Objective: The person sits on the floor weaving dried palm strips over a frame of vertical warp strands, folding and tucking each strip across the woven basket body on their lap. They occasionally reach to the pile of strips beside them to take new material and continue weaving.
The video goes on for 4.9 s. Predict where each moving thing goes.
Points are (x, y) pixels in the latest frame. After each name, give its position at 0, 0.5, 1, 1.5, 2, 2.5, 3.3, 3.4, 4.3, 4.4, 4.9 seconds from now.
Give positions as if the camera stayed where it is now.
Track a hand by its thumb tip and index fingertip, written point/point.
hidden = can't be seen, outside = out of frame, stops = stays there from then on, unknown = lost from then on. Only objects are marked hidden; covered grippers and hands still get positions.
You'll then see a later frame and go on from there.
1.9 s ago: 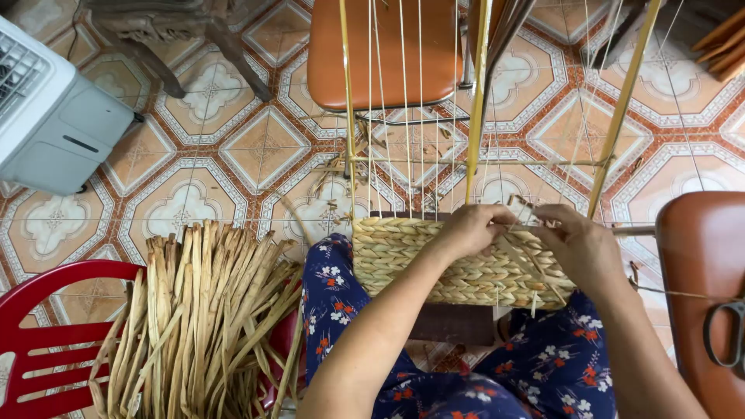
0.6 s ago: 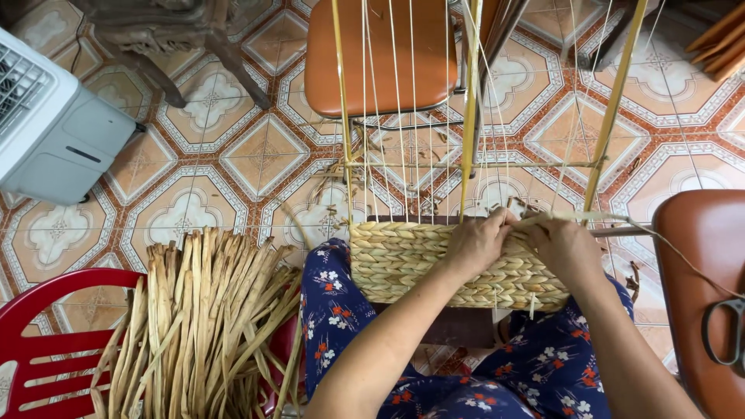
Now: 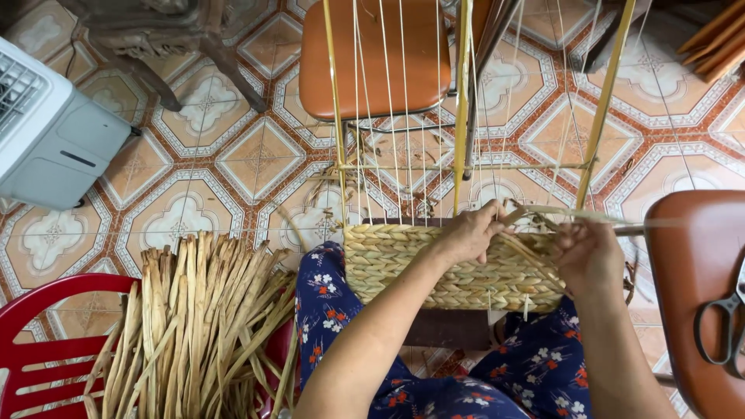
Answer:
woven basket on yellow wire frame: (442, 242) (444, 243) (443, 243) (445, 243) (451, 241) (445, 240) (461, 240) (464, 239) (463, 242) (462, 248) (460, 240)
thin-tailed dried palm strip: (588, 216) (611, 228) (643, 221) (614, 242) (646, 253) (636, 274) hidden hidden hidden hidden (628, 284)
left hand: (500, 226)/(501, 223) (514, 225)/(524, 223) (515, 209)/(520, 220) (520, 228)/(510, 211) (524, 223)/(520, 226) (515, 217)/(518, 214) (398, 242)/(400, 228) (350, 250)/(350, 237) (193, 289)/(188, 292) (185, 276)/(182, 276) (437, 246)/(438, 239)
right hand: (590, 220)/(581, 223) (554, 227)/(548, 215) (538, 238)/(552, 236) (564, 252)/(573, 244) (545, 229)/(545, 222) (545, 221)/(540, 219) (575, 246)/(575, 247) (576, 250)/(573, 247) (580, 256)/(573, 246) (577, 257)/(571, 248) (527, 265)/(524, 230)

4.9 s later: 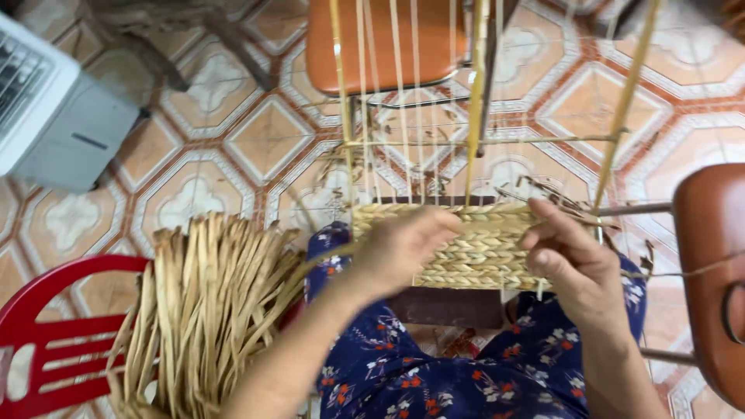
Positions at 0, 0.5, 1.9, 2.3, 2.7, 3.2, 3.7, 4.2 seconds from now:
thin-tailed dried palm strip: (652, 275) (652, 275) (707, 268) (673, 184) (647, 181) (599, 213) (591, 227) hidden
long dried palm strip: (320, 258) (570, 211) (732, 282) (730, 282) (604, 256) (620, 304) (590, 236) (706, 273)
left hand: (446, 234)/(448, 226) (537, 213)/(533, 199) (556, 203)/(559, 203) (555, 202)/(549, 206) (553, 199)/(551, 199) (566, 201)/(568, 204) (565, 210)/(562, 183) (578, 210)/(564, 211)

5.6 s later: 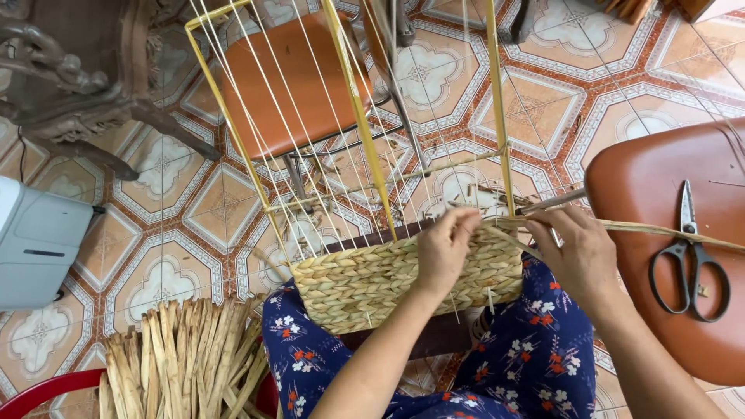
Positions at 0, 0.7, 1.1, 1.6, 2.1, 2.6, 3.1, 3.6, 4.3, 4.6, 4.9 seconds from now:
thin-tailed dried palm strip: (518, 242) (518, 212) (511, 203) (535, 210) (636, 189) (481, 174) (461, 173) (473, 175) (489, 195) (475, 165) (479, 190)
long dried palm strip: (646, 229) (654, 242) (653, 245) (650, 251) (677, 251) (670, 240) (575, 234) (572, 236) (459, 303) (458, 313) (494, 317)
left hand: (477, 214)/(474, 205) (511, 226)/(501, 227) (505, 213)/(501, 215) (503, 207)/(508, 206) (528, 220)/(522, 215) (511, 211)/(514, 210) (495, 209)/(496, 204) (507, 220)/(492, 217) (421, 319)/(429, 312) (461, 241)/(466, 228) (506, 220)/(505, 217)
right hand: (526, 226)/(530, 217) (529, 213)/(534, 204) (531, 201)/(522, 192) (559, 189)/(551, 189) (603, 195)/(589, 186) (523, 217)/(522, 211) (519, 216)/(520, 207) (515, 225)/(513, 208) (502, 217)/(496, 205) (510, 208)/(507, 202) (511, 207)/(507, 201)

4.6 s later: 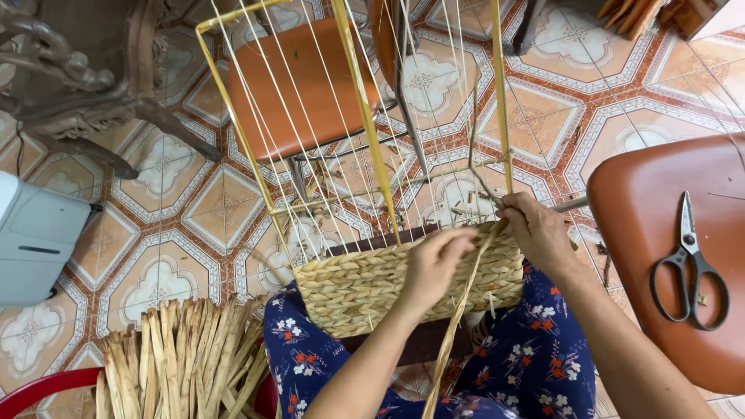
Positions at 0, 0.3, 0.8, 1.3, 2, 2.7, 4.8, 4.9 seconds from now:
woven basket on yellow wire frame: (399, 258) (400, 257) (399, 256) (403, 260) (410, 266) (414, 264) (413, 300) (415, 295)
thin-tailed dried palm strip: (475, 169) (479, 194) (479, 226) (418, 245) (430, 255) (430, 255) hidden hidden
long dried palm strip: (458, 314) (494, 318) (497, 323) (501, 344) stops
left hand: (461, 243)/(466, 231) (505, 224)/(504, 220) (465, 233)/(452, 233) (372, 266)/(366, 264) (313, 289)/(322, 281) (318, 303)/(305, 291) unknown
right hand: (509, 211)/(506, 206) (510, 211)/(506, 205) (507, 212)/(507, 208) (516, 236)/(505, 229) (517, 236)/(505, 232) (522, 237)/(511, 235) (531, 273)/(517, 280) (531, 271)/(517, 281)

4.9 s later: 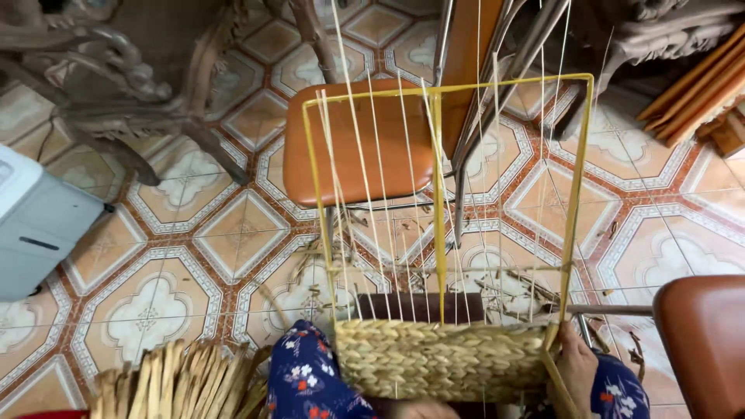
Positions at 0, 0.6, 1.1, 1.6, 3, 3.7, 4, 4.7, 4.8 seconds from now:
woven basket on yellow wire frame: (442, 335) (461, 303) (450, 299) (463, 295) (444, 305) (444, 295) (443, 296) (432, 292) (433, 293)
long dried palm strip: (556, 382) (556, 382) (556, 382) (556, 382) (556, 382) (556, 382) (571, 405) (471, 335) (497, 344)
long dried palm strip: hidden hidden hidden hidden (305, 313) (370, 299) (363, 305) (348, 329) (351, 336)
left hand: (400, 394)/(415, 395) (353, 297)/(357, 288) (351, 300)/(339, 282) (347, 323)/(332, 301) (408, 261)/(426, 258) (544, 279)/(541, 274) (549, 286)/(534, 280) (501, 257)/(511, 261) (513, 267)/(522, 259)
right hand: (570, 329)/(552, 337) (584, 294)/(566, 304) (576, 283)/(567, 276) (576, 265)/(571, 261) (553, 275)/(556, 268) (564, 296)/(566, 290) (554, 270)/(556, 268) (533, 270)/(534, 262) (535, 270)/(537, 263)

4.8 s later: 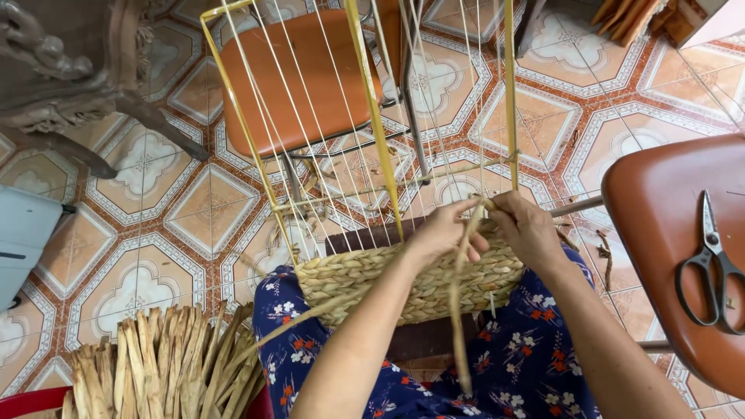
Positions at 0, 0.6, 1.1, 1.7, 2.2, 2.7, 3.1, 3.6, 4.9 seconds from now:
woven basket on yellow wire frame: (396, 253) (393, 253) (403, 252) (401, 253) (391, 254) (394, 256) (399, 243) (380, 247) (395, 252)
long dried palm strip: (455, 291) (589, 318) (485, 222) (391, 281) (334, 127) (353, 218) (459, 251) stops
long dried palm strip: (320, 310) (455, 259) (463, 232) (356, 236) (360, 241) (340, 260) (323, 277) (344, 258) (344, 258)
few thin pale reeds: hidden hidden hidden hidden hidden hidden hidden outside (711, 266)
left hand: (472, 213)/(481, 203) (454, 225)/(451, 216) (464, 235)/(471, 223) (477, 201)/(474, 197) (456, 209)/(454, 192) (440, 227)/(445, 216) (405, 244)/(401, 241) (266, 272)/(265, 263) (445, 297)/(450, 283)
right hand: (494, 212)/(495, 205) (493, 216)/(491, 210) (496, 222)/(490, 208) (490, 210)/(486, 204) (481, 206)/(475, 200) (474, 210)/(476, 206) (471, 209)/(477, 206) outside (711, 274)/(704, 275)

